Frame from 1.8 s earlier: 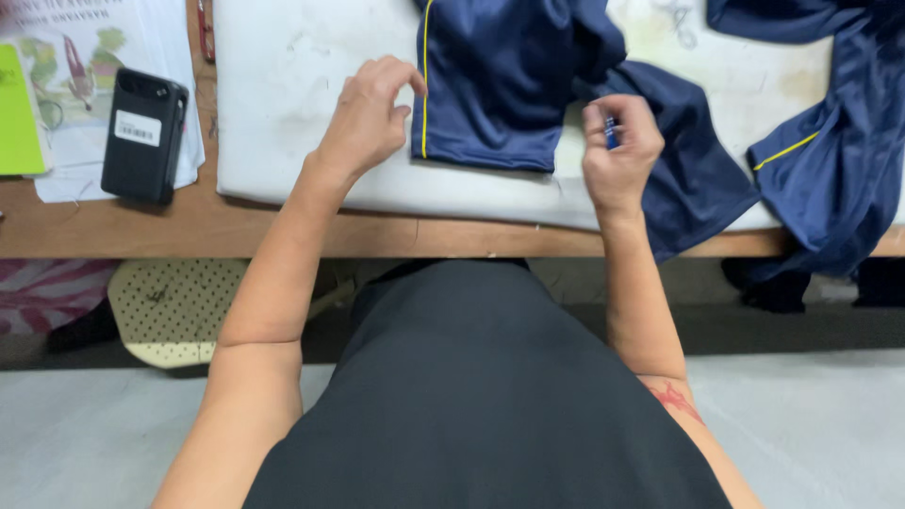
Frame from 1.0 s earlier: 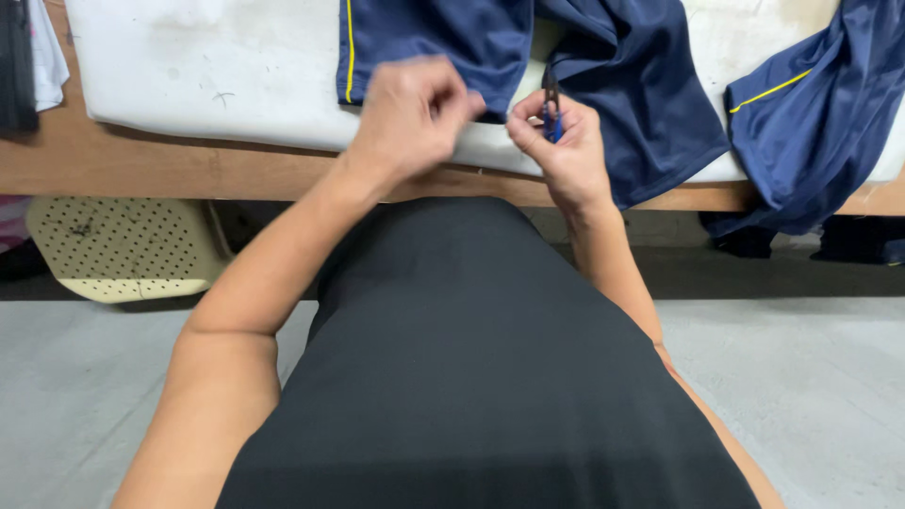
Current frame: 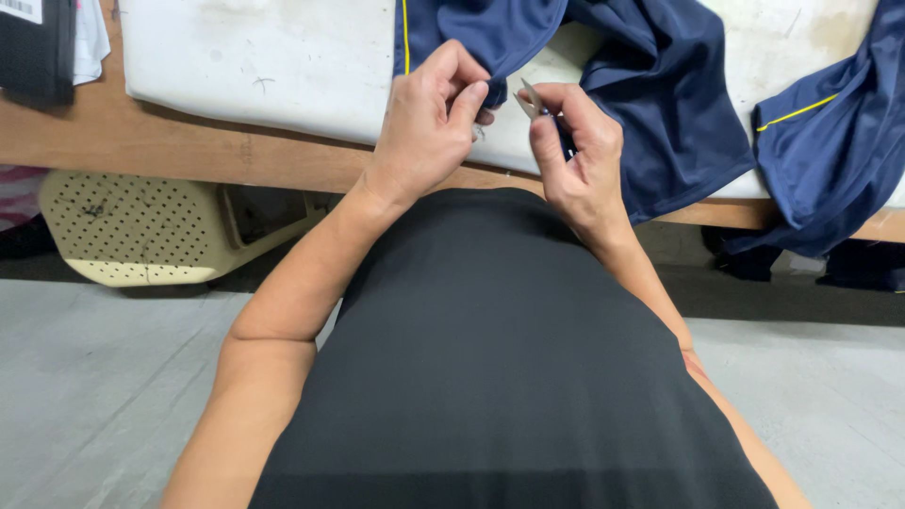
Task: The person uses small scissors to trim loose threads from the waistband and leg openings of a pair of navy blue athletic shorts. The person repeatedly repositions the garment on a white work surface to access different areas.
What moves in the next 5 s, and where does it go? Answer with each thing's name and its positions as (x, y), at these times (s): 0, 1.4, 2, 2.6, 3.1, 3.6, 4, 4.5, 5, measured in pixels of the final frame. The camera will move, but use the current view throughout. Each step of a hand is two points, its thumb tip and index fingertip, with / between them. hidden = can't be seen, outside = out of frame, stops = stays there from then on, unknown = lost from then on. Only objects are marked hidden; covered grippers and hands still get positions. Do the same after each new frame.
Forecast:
blue-handled thread snips: (549, 116) (532, 7) outside (490, 18) (467, 71) (484, 72) (468, 75) (473, 71) (478, 79)
navy athletic pants with yellow piping: (594, 71) (565, 51) (527, 31) (532, 28) (524, 25) (523, 18) (523, 17) (522, 15) (514, 17)
left hand: (484, 83)/(479, 87) (501, 73)/(489, 76) (438, 81)/(427, 65) (417, 64)/(418, 39) (424, 72)/(428, 51) (388, 55)/(398, 34) (403, 64)/(409, 49) (410, 68)/(420, 54) (394, 56)/(410, 43)
right hand: (515, 117)/(519, 91) outside outside (455, 21)/outside (439, 72)/(465, 60) (452, 67)/(476, 46) (434, 74)/(459, 51) (439, 71)/(467, 52) (450, 83)/(477, 65)

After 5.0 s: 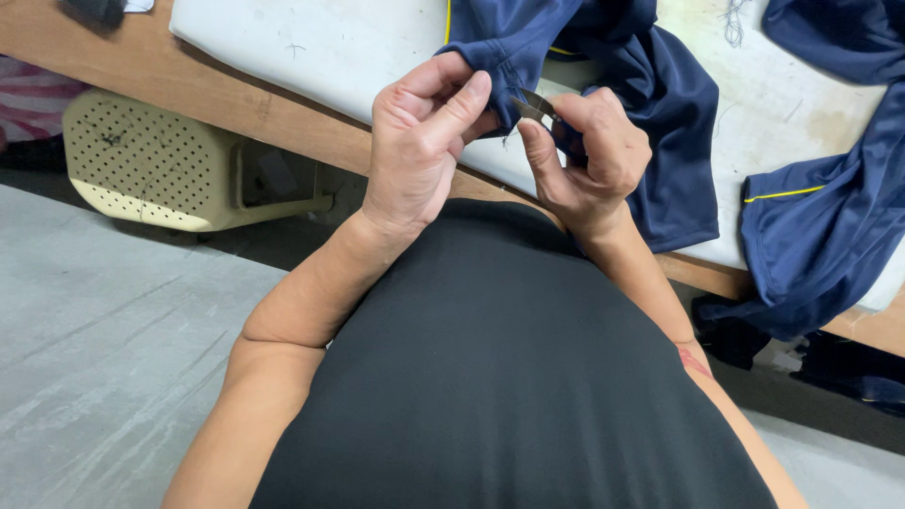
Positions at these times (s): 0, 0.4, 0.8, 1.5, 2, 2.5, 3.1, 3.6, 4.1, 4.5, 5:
blue-handled thread snips: (547, 117) (543, 115) (545, 113) (599, 68) (579, 32) (541, 93) (622, 72) (576, 111) (589, 109) (582, 97) (600, 109)
navy athletic pants with yellow piping: (597, 71) (597, 71) (601, 70) (613, 77) (600, 90) (619, 91) (593, 112) (592, 115) (587, 105) (594, 98) (595, 107)
left hand: (478, 81)/(496, 73) (478, 80)/(491, 60) (484, 82)/(493, 59) (493, 81)/(503, 57) (419, 74)/(406, 46) (490, 63)/(530, 25) (515, 63)/(533, 1) (520, 66)/outside (517, 65)/(537, 59) (530, 66)/(549, 51) (531, 83)/(538, 64)
right hand: (520, 115)/(550, 105) (514, 107)/(542, 102) (517, 109)/(543, 103) (568, 62)/(572, 51) (549, 5)/(550, 39) (524, 73)/(554, 41) (568, 86)/(572, 65) (529, 77)/(545, 67) (568, 115)/(598, 121) (568, 102)/(588, 118) (557, 87)/(580, 76)

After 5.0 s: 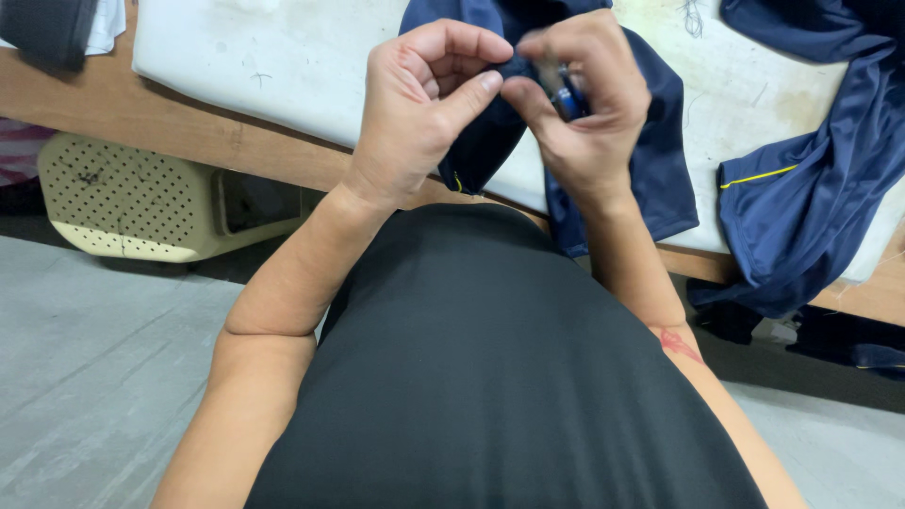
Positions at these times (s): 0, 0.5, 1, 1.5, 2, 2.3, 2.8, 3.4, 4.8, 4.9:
blue-handled thread snips: (563, 93) (543, 91) (547, 38) (539, 72) (535, 64) (495, 92) (515, 77) (534, 70) (505, 93) (500, 90)
navy athletic pants with yellow piping: (559, 92) (554, 94) (545, 96) (549, 85) (547, 84) (544, 75) stops
left hand: (494, 73)/(499, 53) (480, 81)/(470, 42) (450, 81)/(456, 45) (443, 75)/(459, 62) (450, 63)/(438, 71) (444, 54)/(427, 55) (449, 62)/(435, 64) (449, 65)/(443, 67) (428, 63)/(440, 33) (428, 62)/(440, 32)
right hand: (519, 74)/(541, 62) (514, 113)/(534, 90) (513, 62)/(503, 65) (500, 77)/(506, 82) (484, 121)/(502, 92) (473, 93)/(500, 83) (478, 82)/(511, 73) (482, 73)/(487, 80) (476, 94)/(508, 85) (471, 95)/(504, 87)

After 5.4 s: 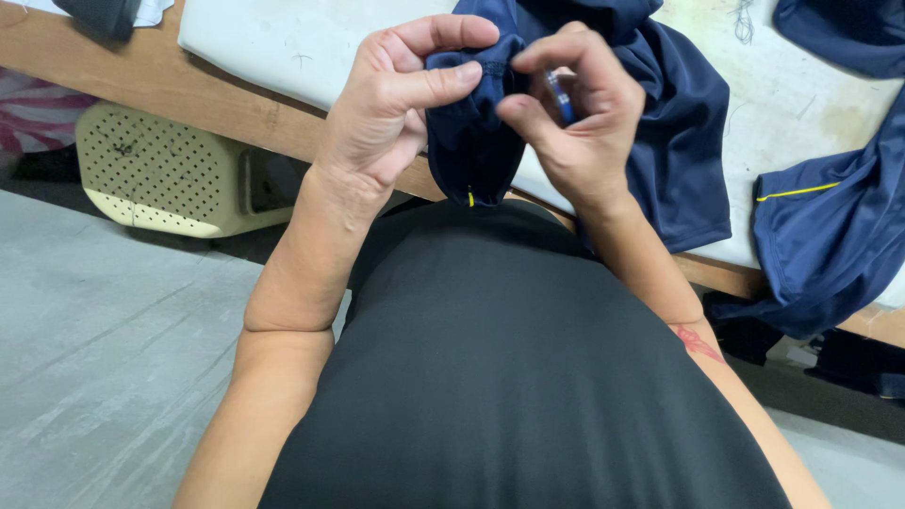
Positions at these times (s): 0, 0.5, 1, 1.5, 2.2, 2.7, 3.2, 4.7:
blue-handled thread snips: (557, 95) (633, 28) (531, 60) (610, 34) (619, 36) (586, 106) (618, 58) (630, 114)
left hand: (472, 76)/(487, 36) (481, 94)/(486, 62) (471, 93)/(476, 52) (473, 104)/(478, 58) (425, 91)/(411, 44) (459, 105)/(468, 93) (491, 113)/(505, 53) (450, 81)/(445, 24)
right hand: (508, 91)/(531, 83) (607, 49)/(588, 84) (479, 92)/(497, 88) (589, 62)/(597, 85) (590, 31)/(585, 56) (570, 82)/(576, 84) (561, 81)/(568, 95) (597, 122)/(609, 101)

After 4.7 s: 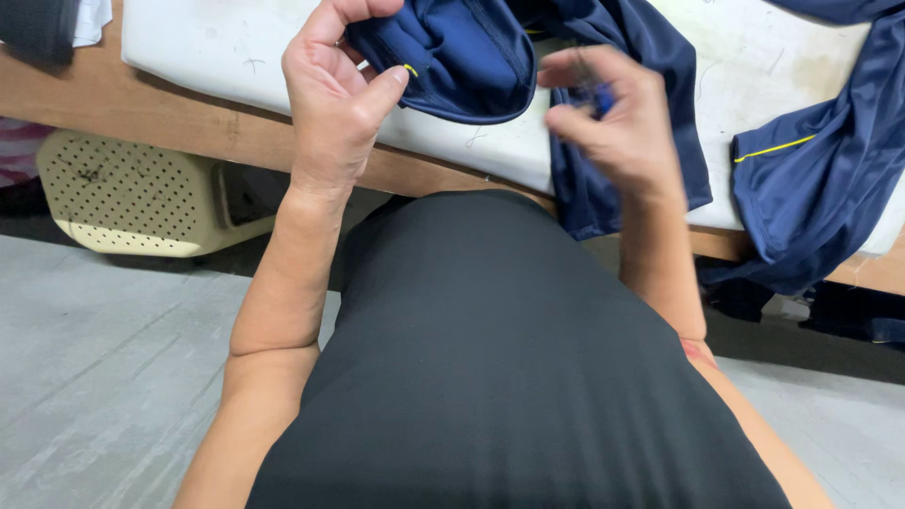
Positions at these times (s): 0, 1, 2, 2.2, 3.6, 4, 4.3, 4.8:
blue-handled thread snips: (597, 91) (607, 105) (598, 98) (629, 116) (690, 193) (603, 141) (662, 90) (630, 87)
navy athletic pants with yellow piping: (530, 64) (559, 103) (564, 111) (557, 104) (618, 17) (563, 18) (576, 16) (558, 4)
left hand: (408, 71)/(394, 12) (541, 107)/(535, 113) (512, 81)/(507, 92) (346, 66)/(321, 33) (601, 187)/(602, 181) (537, 74)/(559, 30) (538, 73)/(558, 41) (564, 81)/(585, 25)
right hand: (563, 102)/(574, 79) (582, 125)/(607, 109) (600, 116)/(619, 114) (571, 127)/(616, 104) (681, 185)/(693, 178) (588, 122)/(586, 127) (600, 116)/(612, 78) (593, 70)/(596, 70)

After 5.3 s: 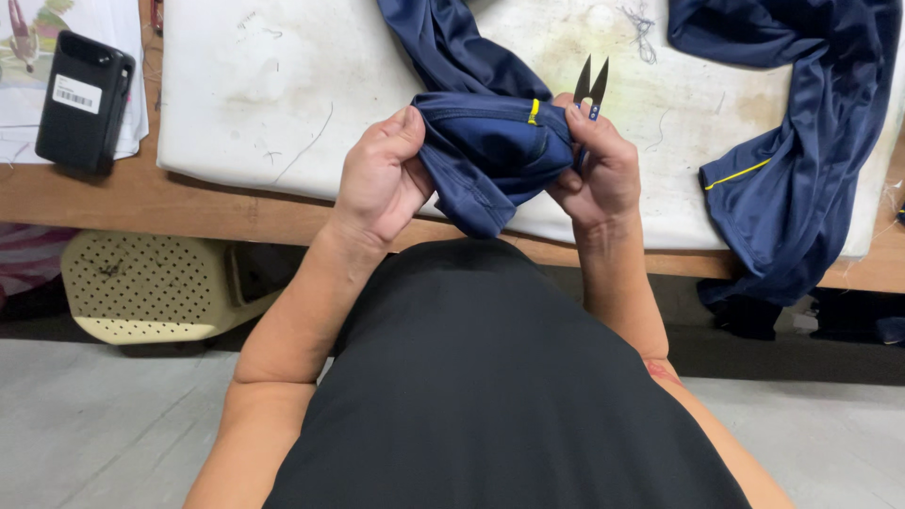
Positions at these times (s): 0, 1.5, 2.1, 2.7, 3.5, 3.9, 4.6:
blue-handled thread snips: (590, 96) (537, 156) (554, 106) (517, 180) (513, 169) (558, 160) (549, 105)
navy athletic pants with yellow piping: (481, 113) (475, 127) (481, 129) (489, 128) (491, 131) stops
left hand: (415, 115)/(452, 121) (459, 153)/(464, 156) (471, 137)/(461, 141) (462, 135)/(473, 129) (476, 157)/(484, 125) (476, 154)/(480, 122) (477, 165)/(474, 139)
right hand: (572, 91)/(550, 107) (478, 145)/(495, 143) (509, 130)/(537, 101) (495, 179)/(516, 179) (490, 169)/(514, 173) (515, 149)/(535, 136) (517, 108)/(526, 125)

